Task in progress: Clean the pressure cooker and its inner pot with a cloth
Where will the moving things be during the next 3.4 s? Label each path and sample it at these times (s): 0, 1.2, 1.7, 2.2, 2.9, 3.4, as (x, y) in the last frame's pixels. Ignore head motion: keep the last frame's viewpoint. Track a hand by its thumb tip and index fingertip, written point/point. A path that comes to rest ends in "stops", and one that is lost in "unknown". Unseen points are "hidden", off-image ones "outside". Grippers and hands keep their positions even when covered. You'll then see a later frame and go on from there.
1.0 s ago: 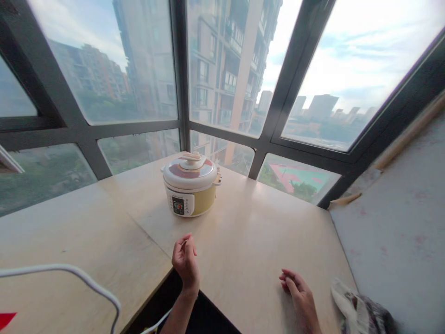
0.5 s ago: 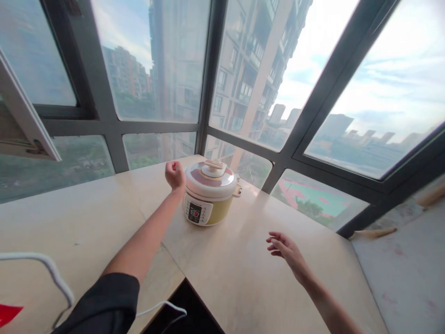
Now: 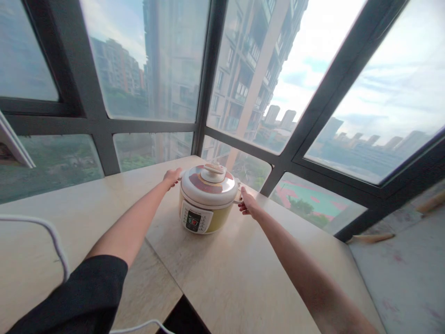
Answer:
white and gold pressure cooker body: (207, 210) (206, 211) (205, 214) (208, 229) (226, 266) (249, 288)
white and brown cooker lid: (209, 183) (210, 183) (209, 186) (214, 198) (235, 225) (266, 253)
left hand: (181, 169)/(181, 176) (185, 169)/(183, 179) (183, 172)/(182, 182) (181, 183)/(184, 195) (199, 201)/(200, 211) (222, 204)/(220, 217)
right hand: (241, 186)/(238, 198) (240, 191)/(236, 197) (241, 194)/(237, 199) (247, 207)/(243, 214) (276, 246)/(278, 249) (312, 287)/(314, 295)

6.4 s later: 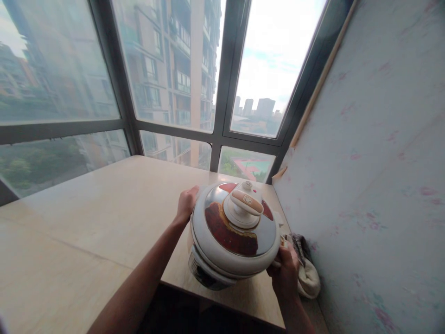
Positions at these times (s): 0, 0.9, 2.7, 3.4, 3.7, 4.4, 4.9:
white and gold pressure cooker body: (227, 257) (219, 255) (217, 237) (218, 241) (218, 242) stops
white and brown cooker lid: (236, 223) (224, 217) (222, 201) (217, 205) stops
left hand: (201, 191)/(200, 198) (191, 197)/(191, 204) (187, 189)/(187, 195) (185, 188)/(186, 196) stops
right hand: (277, 242)/(278, 247) (262, 227)/(266, 234) (242, 179)/(244, 177) (208, 192)/(199, 186) (209, 192)/(201, 186) (209, 186)/(204, 181) (210, 184)/(211, 182)

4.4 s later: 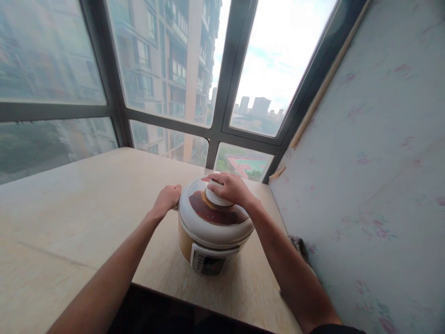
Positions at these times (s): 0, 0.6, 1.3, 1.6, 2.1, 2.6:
right hand: (209, 186)/(203, 180) (210, 184)/(210, 181) (211, 187)/(210, 181) (211, 188)/(210, 181) (212, 189)/(210, 180) (221, 177)/(220, 171)

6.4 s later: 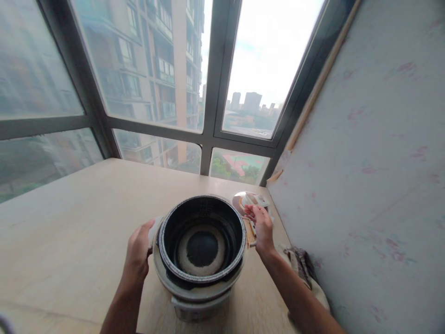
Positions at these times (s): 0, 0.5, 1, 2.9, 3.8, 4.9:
white and gold pressure cooker body: (201, 266) (182, 249) (184, 249) (184, 238) stops
dark metal inner pot: (202, 239) (183, 225) (185, 225) (183, 228) (323, 263) (276, 286)
right hand: (253, 205)/(248, 208) (234, 202)/(232, 204) (238, 203)/(235, 204) (224, 187)/(222, 189) (377, 263)/(371, 241) (307, 285)/(308, 277)

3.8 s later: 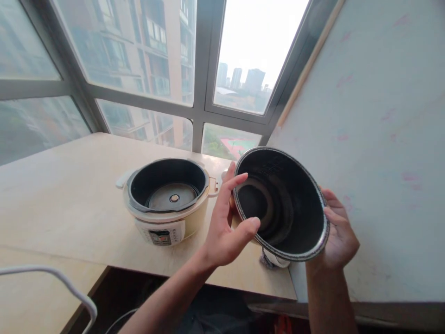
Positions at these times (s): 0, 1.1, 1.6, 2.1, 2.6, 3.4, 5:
white and gold pressure cooker body: (168, 204) (168, 204) (168, 204) (168, 204) (168, 204) (168, 204) (179, 205)
dark metal inner pot: (278, 204) (244, 235) (245, 233) (246, 232) (244, 232) (243, 232) (234, 244)
beige and grey cloth: (275, 260) (275, 260) (275, 260) (275, 260) (276, 271) (278, 286) (209, 198)
left hand: (259, 220)/(248, 178) (227, 250)/(221, 223) (227, 245)/(223, 223) (225, 244)/(227, 227) (222, 245)/(225, 231) (222, 245)/(224, 231) (130, 175)/(128, 172)
right hand: (325, 208)/(325, 192) (274, 235)/(276, 230) (274, 232)/(275, 228) (288, 228)/(291, 224) unknown

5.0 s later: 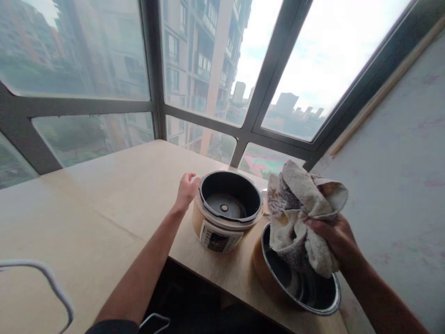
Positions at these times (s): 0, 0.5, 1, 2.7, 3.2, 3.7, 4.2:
beige and grey cloth: (303, 215) (265, 214) (242, 213) hidden (220, 201) (221, 205) (223, 210)
left hand: (198, 179)/(195, 176) (200, 177)/(199, 175) (201, 178)/(198, 175) (199, 179)/(201, 183) stops

